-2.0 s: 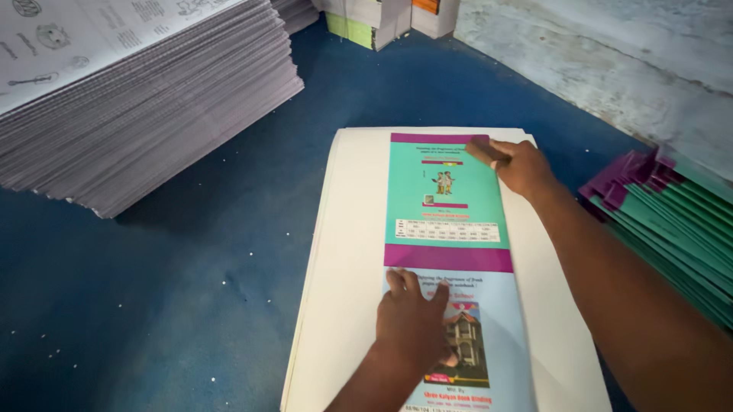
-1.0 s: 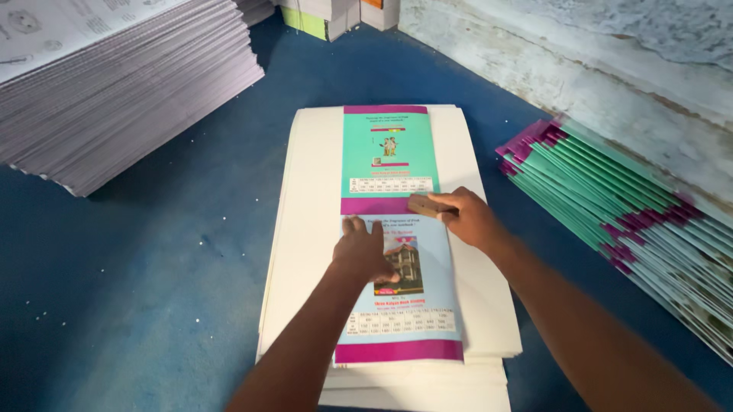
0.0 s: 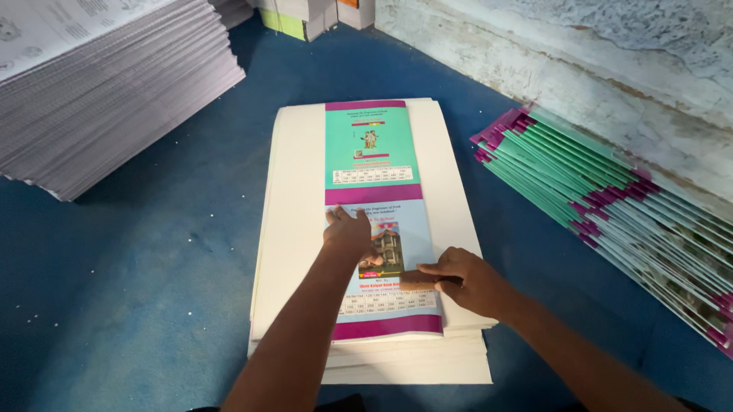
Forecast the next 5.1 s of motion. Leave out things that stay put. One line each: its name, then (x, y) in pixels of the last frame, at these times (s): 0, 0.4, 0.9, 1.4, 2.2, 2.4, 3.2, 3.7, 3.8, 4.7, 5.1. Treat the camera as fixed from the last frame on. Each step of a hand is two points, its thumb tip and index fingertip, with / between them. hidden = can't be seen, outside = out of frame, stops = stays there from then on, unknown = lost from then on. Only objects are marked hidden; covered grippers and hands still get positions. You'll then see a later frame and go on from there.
brown wooden creasing block: (426, 279) (426, 257) (435, 306) (477, 237) (527, 284) stops
green, blue and purple notebook cover sheet: (374, 195) (370, 186) (371, 186) (370, 187) (397, 201) (422, 202) (578, 100) (649, 145) (645, 158) (644, 169) (642, 173)
left hand: (379, 265)/(356, 207) (377, 253)/(353, 198) (377, 253)/(355, 197) (378, 254)/(354, 199) (412, 269)/(381, 220) (436, 260)/(412, 216) (407, 248)/(388, 217) (407, 252)/(390, 219) (407, 252)/(390, 219) (409, 254)/(394, 223) (403, 249)/(390, 223)
right hand: (438, 288)/(418, 268) (441, 268)/(421, 247) (455, 309)/(423, 297) (479, 248)/(479, 224) (477, 236)/(486, 229) (475, 231)/(475, 231) (663, 116)/(662, 90) (727, 163)/(713, 154) (716, 192)/(711, 178) (716, 214)/(710, 198) (650, 197)/(651, 170)

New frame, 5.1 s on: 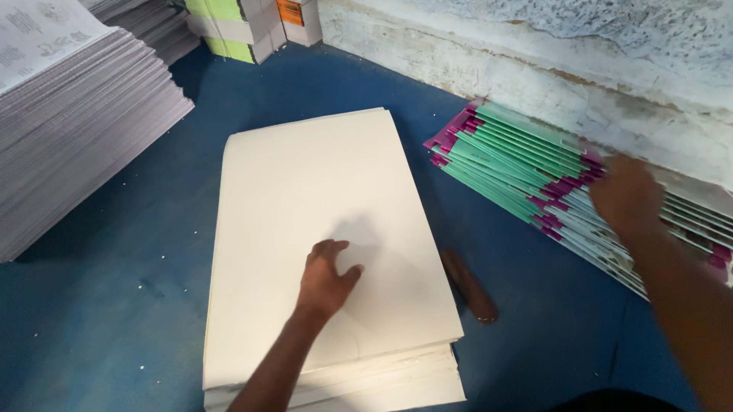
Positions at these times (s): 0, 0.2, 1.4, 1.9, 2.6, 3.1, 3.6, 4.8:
green, blue and purple notebook cover sheet: (324, 227) (324, 227) (328, 226) (344, 224) (346, 236) (351, 213) (317, 202) (314, 211)
left hand: (358, 270)/(342, 243) (317, 271)/(305, 250) (255, 293)/(208, 280) (245, 289)/(230, 275) (286, 297)/(263, 279) (295, 254)/(301, 265) (290, 244)/(297, 247) (285, 272)/(257, 264)
right hand: (602, 184)/(599, 157) (521, 190)/(530, 172) (412, 249)/(421, 236) (451, 242)/(455, 217) (413, 230)/(414, 214) (343, 270)/(333, 237) (293, 292)/(285, 268) (312, 241)/(328, 192)

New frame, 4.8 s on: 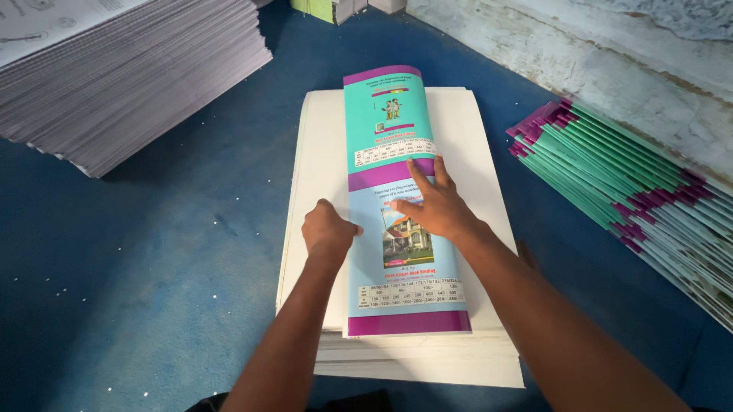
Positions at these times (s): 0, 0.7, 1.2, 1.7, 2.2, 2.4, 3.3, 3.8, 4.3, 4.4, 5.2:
brown wooden creasing block: (528, 259) (528, 259) (528, 259) (528, 259) (528, 259) (528, 259) (507, 203) (441, 214) (429, 150) (427, 140) (425, 87)
left hand: (360, 232)/(334, 219) (355, 232)/(333, 220) (347, 227)/(347, 193) (392, 239)/(372, 216) (397, 260)/(371, 210) (397, 259)/(371, 208) (399, 260)/(386, 206) (398, 261)/(385, 207) (398, 262)/(385, 200) stops
right hand: (393, 207)/(413, 162) (387, 210)/(406, 163) (388, 214)/(407, 168) (388, 217)/(410, 178) (422, 202)/(426, 175) (475, 204)/(473, 186) (514, 218)/(506, 192) (456, 228)/(434, 206) (442, 171)/(428, 150) (441, 160)/(428, 140) (439, 110)/(437, 86)

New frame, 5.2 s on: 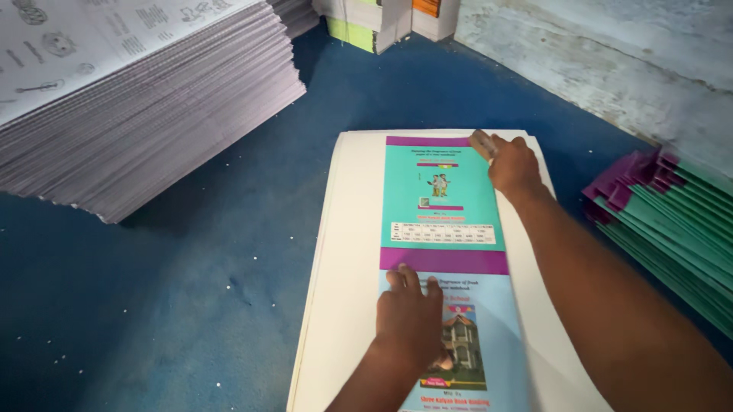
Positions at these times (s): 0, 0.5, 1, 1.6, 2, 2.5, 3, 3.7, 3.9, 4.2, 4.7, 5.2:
brown wooden creasing block: (486, 147) (484, 150) (492, 214) (513, 272) (520, 316) outside outside outside outside outside outside outside
green, blue and purple notebook cover sheet: (444, 262) (445, 262) (447, 269) (450, 269) (454, 265) (461, 274) (470, 285) (461, 271) (464, 279) (469, 292) (522, 323) (570, 304)
left hand: (444, 369)/(428, 276) (444, 366)/(427, 275) (444, 367)/(427, 275) (445, 353)/(432, 265) (444, 343)/(430, 257) (443, 342)/(430, 254) (442, 341)/(430, 257) (443, 344)/(433, 262) (444, 350)/(432, 268) (451, 363)/(433, 281) (532, 396)/(482, 307) (513, 347)/(476, 283)
right hand: (495, 161)/(493, 132) (497, 160)/(487, 135) (502, 219)/(485, 194) (518, 264)/(495, 235) (520, 299)/(497, 269) (537, 390)/(504, 360) outside outside/(550, 378) (633, 373)/(627, 332) (629, 383)/(626, 365) (602, 336)/(590, 338) (620, 296)/(615, 281)

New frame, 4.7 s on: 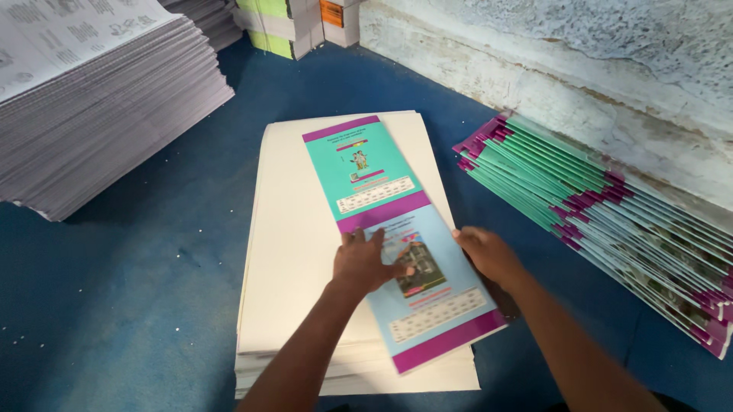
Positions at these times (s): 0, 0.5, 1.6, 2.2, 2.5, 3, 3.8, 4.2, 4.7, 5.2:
green, blue and purple notebook cover sheet: (386, 216) (422, 206) (614, 155) (612, 168) stops
green, blue and purple notebook cover sheet: hidden (356, 216) (356, 216) (356, 216) (356, 216) (356, 216) (366, 220) (379, 227) stops
left hand: (411, 276)/(377, 229) (395, 246)/(369, 210) (376, 261)/(358, 229) (344, 262)/(334, 237) (325, 273)/(309, 246) (328, 276)/(315, 248) (267, 250)/(253, 242) (293, 268)/(274, 248) (304, 265)/(283, 244) (321, 267)/(304, 251)
right hand: (456, 233)/(456, 242) (466, 206)/(466, 199) (661, 191)/(643, 175) (544, 208)/(558, 182) (462, 237)/(483, 237) (439, 249)/(459, 243) (468, 234)/(471, 218) (475, 249)/(481, 223) (456, 230)/(460, 194) (422, 237)/(406, 204)

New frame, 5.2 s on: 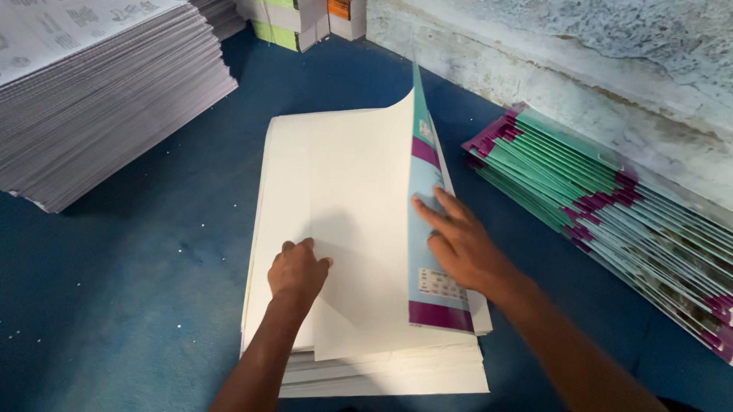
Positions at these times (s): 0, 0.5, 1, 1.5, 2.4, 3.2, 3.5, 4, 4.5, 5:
brown wooden creasing block: (501, 288) (501, 288) (501, 288) (501, 288) (501, 288) (501, 288) (501, 288) (500, 288) (500, 288) (463, 223)
green, blue and purple notebook cover sheet: (395, 223) (379, 185) (371, 180) (366, 192) (362, 197) stops
left hand: (328, 265)/(310, 248) (332, 225)/(335, 240) (344, 224)/(336, 239) (334, 237)/(301, 232) (325, 248)/(306, 241) (319, 238)/(327, 221) (334, 245)/(328, 235) (355, 265)/(338, 240) (367, 262)/(365, 223) (363, 270)/(365, 225)
right hand: (435, 236)/(419, 202) (367, 263)/(357, 231) (379, 199)/(395, 162) (367, 214)/(384, 176) (353, 222)/(371, 181) (356, 227)/(374, 192) (355, 227)/(376, 194) (416, 207)/(415, 200) (496, 287)/(508, 283) (478, 234)/(476, 217)

